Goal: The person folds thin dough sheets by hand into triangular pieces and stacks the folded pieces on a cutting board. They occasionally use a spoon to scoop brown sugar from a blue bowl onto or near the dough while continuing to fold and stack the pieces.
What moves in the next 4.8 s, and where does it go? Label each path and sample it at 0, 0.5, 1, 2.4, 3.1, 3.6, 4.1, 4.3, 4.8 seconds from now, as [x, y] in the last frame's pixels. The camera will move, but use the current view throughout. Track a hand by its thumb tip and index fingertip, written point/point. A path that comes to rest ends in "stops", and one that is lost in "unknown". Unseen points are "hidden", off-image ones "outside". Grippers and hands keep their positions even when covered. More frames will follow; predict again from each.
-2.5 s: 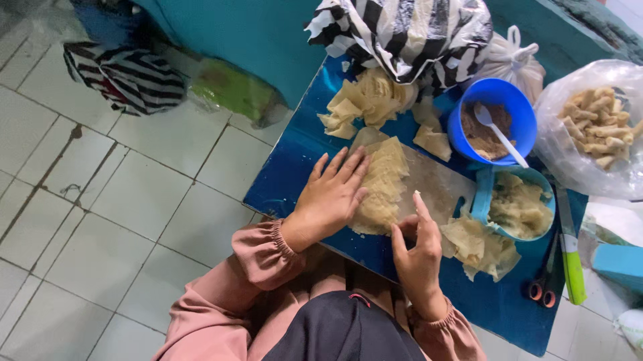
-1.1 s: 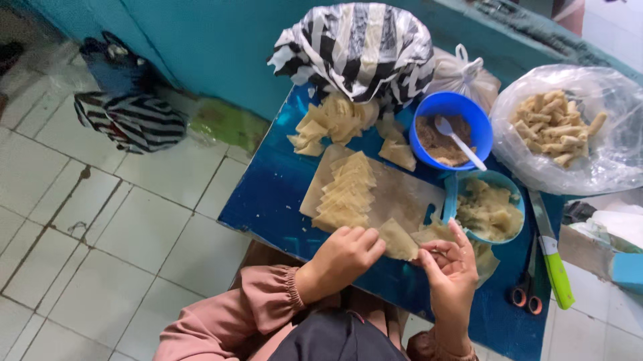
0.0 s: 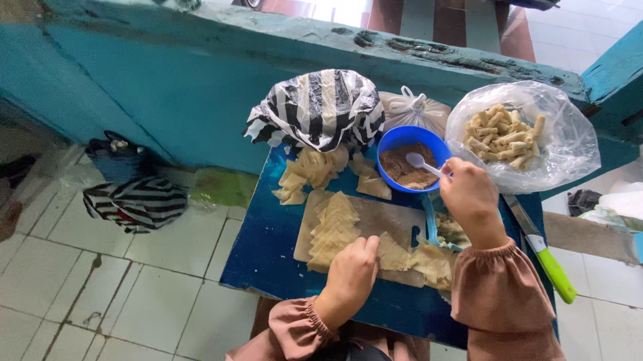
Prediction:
left hand: [373, 260]/[374, 246] [373, 263]/[378, 250] [373, 264]/[377, 250] [379, 263]/[381, 251] [384, 271]/[382, 265] [384, 270]/[383, 243] [382, 278]/[381, 268] [376, 278]/[378, 267] [377, 263]/[377, 259]
right hand: [445, 175]/[447, 170] [426, 149]/[423, 155] [458, 173]/[450, 173] [449, 181]/[450, 180] [413, 271]/[420, 269] [398, 269]/[406, 252] [407, 285]/[397, 265] [399, 266]/[400, 262] [395, 264]/[400, 261]

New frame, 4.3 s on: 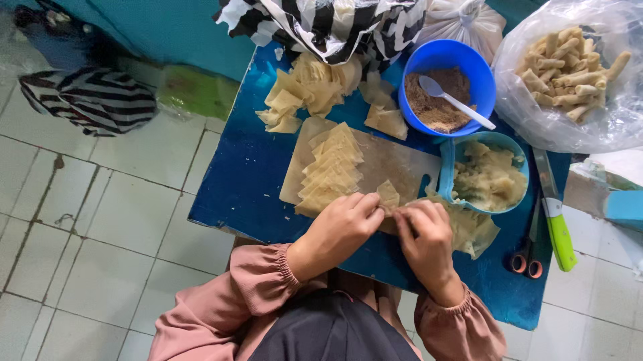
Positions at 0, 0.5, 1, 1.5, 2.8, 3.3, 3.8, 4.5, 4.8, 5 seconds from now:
white plastic spoon: [455, 102] [455, 102] [455, 102] [455, 102] [455, 102] [455, 102] [455, 102] [453, 103] [447, 86] [442, 83]
thin pale dough sheet: [389, 202] [389, 199] [388, 197] [388, 203] [414, 175] hidden hidden hidden hidden hidden
thin pale dough sheet: hidden hidden hidden hidden hidden [338, 198] [363, 197] [384, 204] stops
left hand: [371, 224]/[376, 214] [374, 208]/[375, 204] [376, 200]/[373, 196] [372, 207]/[374, 203] [318, 194]/[323, 165] [320, 181]/[316, 176] [314, 180]/[314, 176] [357, 197]/[357, 194] [366, 206]/[367, 198] [366, 202]/[366, 196]
right hand: [398, 215]/[400, 211] [394, 211]/[400, 208] [397, 205]/[400, 201] [394, 211]/[397, 204] [412, 192]/[415, 179] [402, 203]/[388, 194] [394, 226]/[387, 212] [469, 118]/[479, 111] [456, 81]/[448, 80] [466, 75]/[450, 78]

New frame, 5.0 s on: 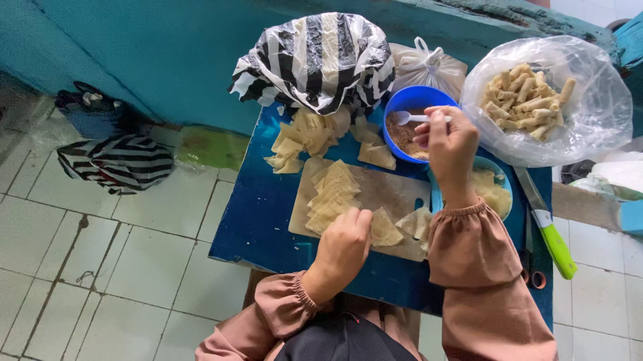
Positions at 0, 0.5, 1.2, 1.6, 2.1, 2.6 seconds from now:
white plastic spoon: [418, 118] [451, 156] [401, 243] [436, 221] [423, 143] [423, 143]
left hand: [367, 229]/[366, 222] [362, 231]/[364, 214] [363, 232]/[364, 210] [368, 227]/[371, 213] [370, 239]/[373, 229] [375, 241]/[373, 233]
right hand: [438, 110]/[425, 114] [496, 160]/[477, 155] [430, 270]/[419, 258] [477, 235]/[460, 226] [457, 156]/[467, 143] [398, 237]/[402, 233]

